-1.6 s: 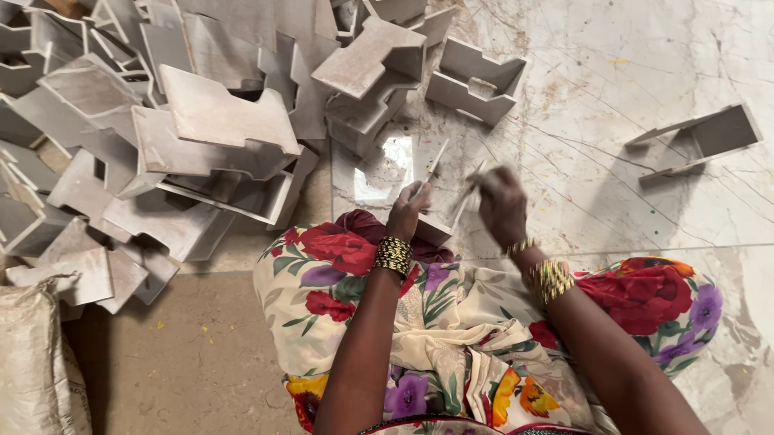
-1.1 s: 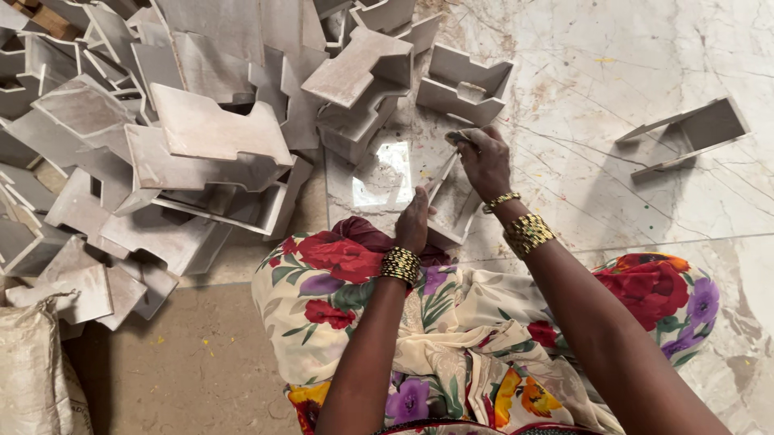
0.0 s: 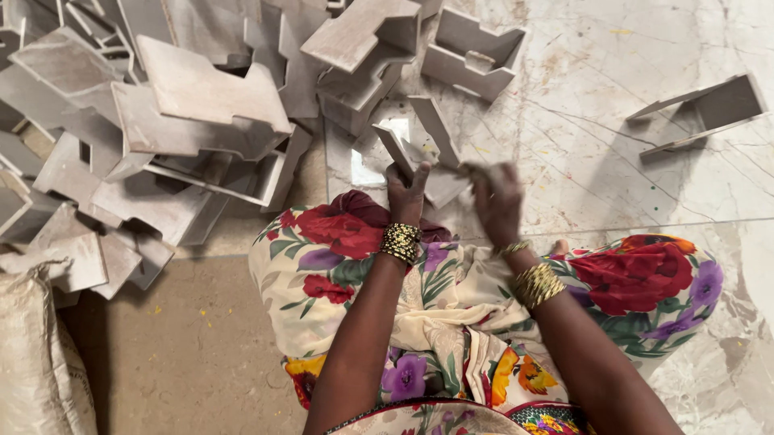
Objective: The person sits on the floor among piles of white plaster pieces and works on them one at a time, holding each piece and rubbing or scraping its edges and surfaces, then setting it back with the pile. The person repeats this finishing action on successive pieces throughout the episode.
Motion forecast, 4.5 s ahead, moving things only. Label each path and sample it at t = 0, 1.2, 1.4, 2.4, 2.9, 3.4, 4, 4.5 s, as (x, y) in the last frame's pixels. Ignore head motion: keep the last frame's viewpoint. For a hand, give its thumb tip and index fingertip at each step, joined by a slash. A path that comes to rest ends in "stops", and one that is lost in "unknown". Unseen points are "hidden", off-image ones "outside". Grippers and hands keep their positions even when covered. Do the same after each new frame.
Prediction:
white notched U-shaped plaster piece: (423, 151) (432, 155) (452, 156) (675, 138) stops
white notched U-shaped plaster piece: (473, 54) (473, 54) (473, 54) (473, 54) (460, 132) (461, 153) stops
small dark sandpaper piece: (473, 172) (441, 213) (452, 216) (500, 107) (491, 157) (468, 181) (461, 196) (445, 145)
left hand: (428, 160)/(413, 158) (426, 156)/(428, 168) (438, 163)/(437, 172) (470, 156)/(479, 145) (471, 187)/(440, 156) (463, 201)/(442, 174) stops
right hand: (472, 176)/(465, 169) (458, 213)/(445, 211) (462, 222)/(452, 207) (519, 108)/(505, 106) (493, 155)/(491, 160) (464, 180)/(469, 173) (463, 193)/(453, 185) (441, 153)/(437, 153)

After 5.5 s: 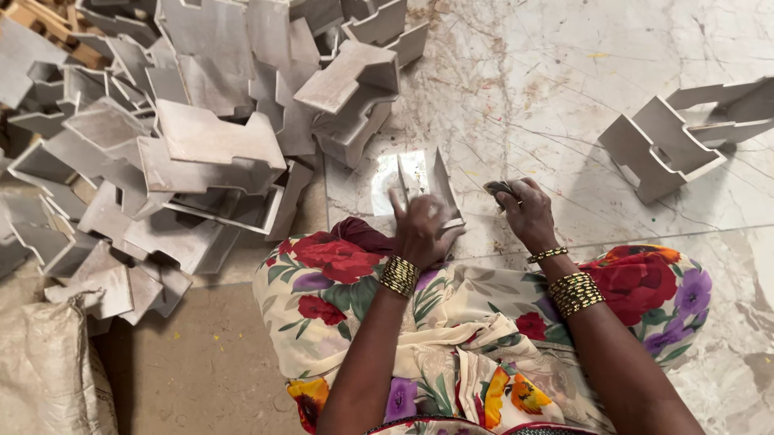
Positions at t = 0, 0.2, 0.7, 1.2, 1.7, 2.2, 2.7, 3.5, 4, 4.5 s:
white notched U-shaped plaster piece: (429, 193) (430, 197) (437, 201) (441, 201) (447, 208) (444, 209) (449, 204) (451, 196) (429, 187) (431, 179)
small dark sandpaper piece: (497, 188) (488, 178) (461, 181) (462, 165) (462, 174) (444, 168) hidden hidden (484, 224) (452, 208)
left hand: (459, 232)/(444, 213) (453, 216)/(398, 178) (425, 195)/(409, 182) (432, 195)/(418, 178) (415, 187)/(428, 178) (415, 190)/(424, 180) (435, 199)/(415, 178) (437, 201)/(415, 173) (417, 183)/(392, 175) (433, 190)/(402, 183)
right hand: (500, 194)/(500, 188) (489, 182)/(479, 174) (471, 187)/(455, 188) (461, 170)/(454, 169) (464, 175)/(460, 178) (449, 175)/(439, 169) (432, 220)/(439, 221) (433, 224)/(438, 217) (487, 231)/(472, 225) (467, 208)/(451, 196)

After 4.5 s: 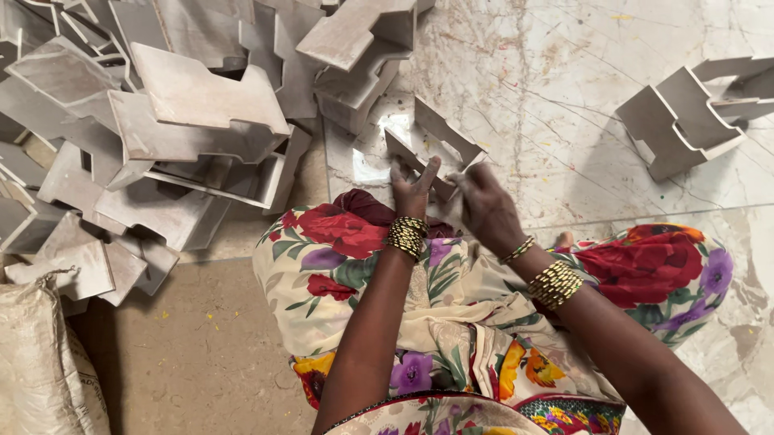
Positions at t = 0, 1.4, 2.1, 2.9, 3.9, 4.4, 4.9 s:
white notched U-shaped plaster piece: (435, 147) (456, 152) (450, 140) (474, 152) (480, 152) (596, 127) (666, 128)
small dark sandpaper piece: (458, 180) (466, 153) (468, 182) (496, 149) (501, 172) (579, 144) (531, 104)
left hand: (437, 160)/(402, 151) (460, 204)/(446, 178) (450, 184)/(443, 167) (460, 196)/(455, 171) (460, 189)/(455, 164) (457, 179)/(443, 159) (433, 155)/(428, 149)
right hand: (474, 180)/(458, 167) (459, 152)/(461, 153) (471, 181)/(467, 175) (502, 148)/(495, 149) (502, 178)/(495, 170) (574, 151)/(574, 152) (526, 103)/(522, 99)

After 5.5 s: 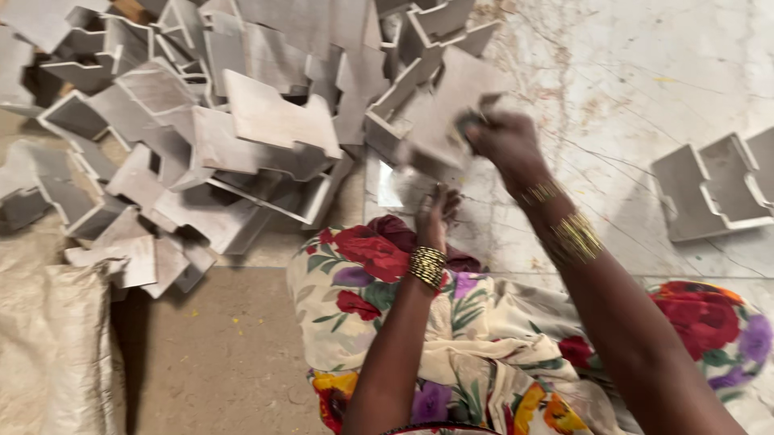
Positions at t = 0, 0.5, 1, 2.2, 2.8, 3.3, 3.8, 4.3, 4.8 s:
white notched U-shaped plaster piece: (450, 111) (497, 216) (508, 208) (497, 195) (494, 190) (472, 205) (492, 189) (498, 193) (490, 194)
small dark sandpaper piece: (468, 123) (523, 217) (526, 201) (468, 185) (470, 206) (569, 191) (494, 217) (494, 226) (481, 174)
left hand: (440, 188)/(444, 184) (478, 219)/(455, 178) (509, 245)/(456, 176) (500, 235)/(451, 180) (492, 229)/(435, 173) (493, 227)/(473, 208) (472, 213)/(470, 204) (484, 235)/(473, 206) (491, 235)/(476, 207)
right hand: (470, 131)/(465, 127) (527, 234)/(521, 226) (521, 204)/(513, 199) (474, 175)/(465, 174) (473, 215)/(464, 209) (564, 191)/(561, 182) (497, 222)/(491, 213) (502, 224)/(493, 219) (476, 176)/(470, 174)

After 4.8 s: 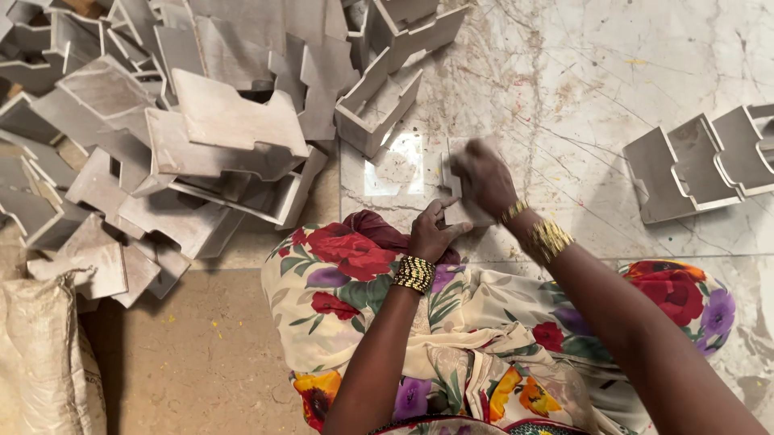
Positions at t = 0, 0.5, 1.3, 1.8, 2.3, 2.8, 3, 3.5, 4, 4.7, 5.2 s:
white notched U-shaped plaster piece: (467, 184) (458, 178) (460, 184) (462, 184) (464, 180) (463, 191) (469, 190) (475, 207) (473, 192) (481, 187) (480, 183)
small dark sandpaper piece: (458, 163) (512, 178) (480, 142) (486, 214) (450, 184) (465, 161) (446, 183) (464, 194) (516, 199) (505, 186) (518, 129)
left hand: (470, 224)/(456, 196) (434, 193)/(443, 205) (419, 186)/(429, 208) (415, 184)/(422, 179) (479, 223)/(423, 181) (477, 230)/(434, 188) (476, 230)/(434, 187) (476, 245)/(447, 190) (476, 233)/(439, 175) stops
right hand: (453, 166)/(447, 164) (509, 187)/(508, 174) (476, 159)/(480, 145) (482, 222)/(478, 214) (454, 182)/(444, 179) (462, 171)/(458, 160) (453, 177)/(446, 172) (474, 197)/(459, 189) (527, 208)/(506, 203) (512, 184)/(498, 177) (517, 132)/(509, 120)

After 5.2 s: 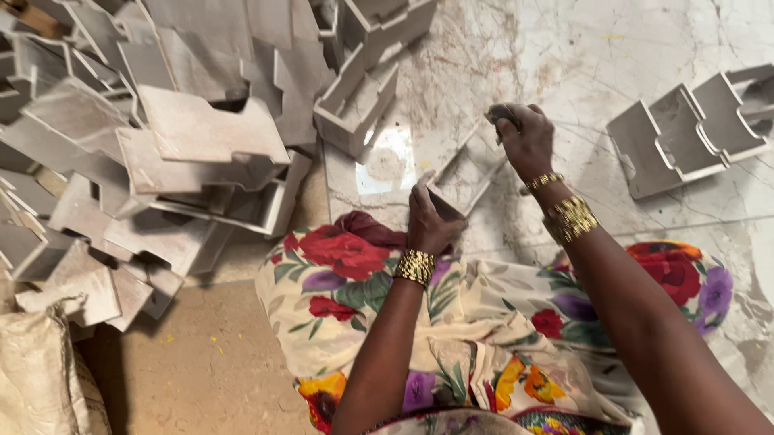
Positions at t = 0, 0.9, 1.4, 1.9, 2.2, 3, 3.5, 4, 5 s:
white notched U-shaped plaster piece: (467, 173) (481, 180) (507, 161) (649, 130) stops
white notched U-shaped plaster piece: (356, 106) (356, 106) (356, 106) (356, 106) (356, 106) (468, 172) (467, 168) (470, 165) (452, 163)
small dark sandpaper piece: (501, 115) (534, 137) (496, 175) (640, 146) (426, 138) (501, 207) (470, 205) (461, 199) (462, 196)
left hand: (466, 221)/(431, 172) (471, 221)/(432, 176) (465, 213)/(450, 187) (453, 198)/(437, 182) (447, 186)/(434, 177) (472, 208)/(460, 186) (467, 214)/(446, 191) (468, 214)/(450, 185) (453, 196)/(453, 190)
right hand: (500, 118)/(492, 107) (538, 146)/(527, 136) (498, 182)/(499, 172) (624, 144)/(630, 158) (446, 140)/(425, 146) (509, 204)/(498, 203) (474, 201)/(468, 194) (462, 200)/(456, 191) (473, 194)/(473, 184)

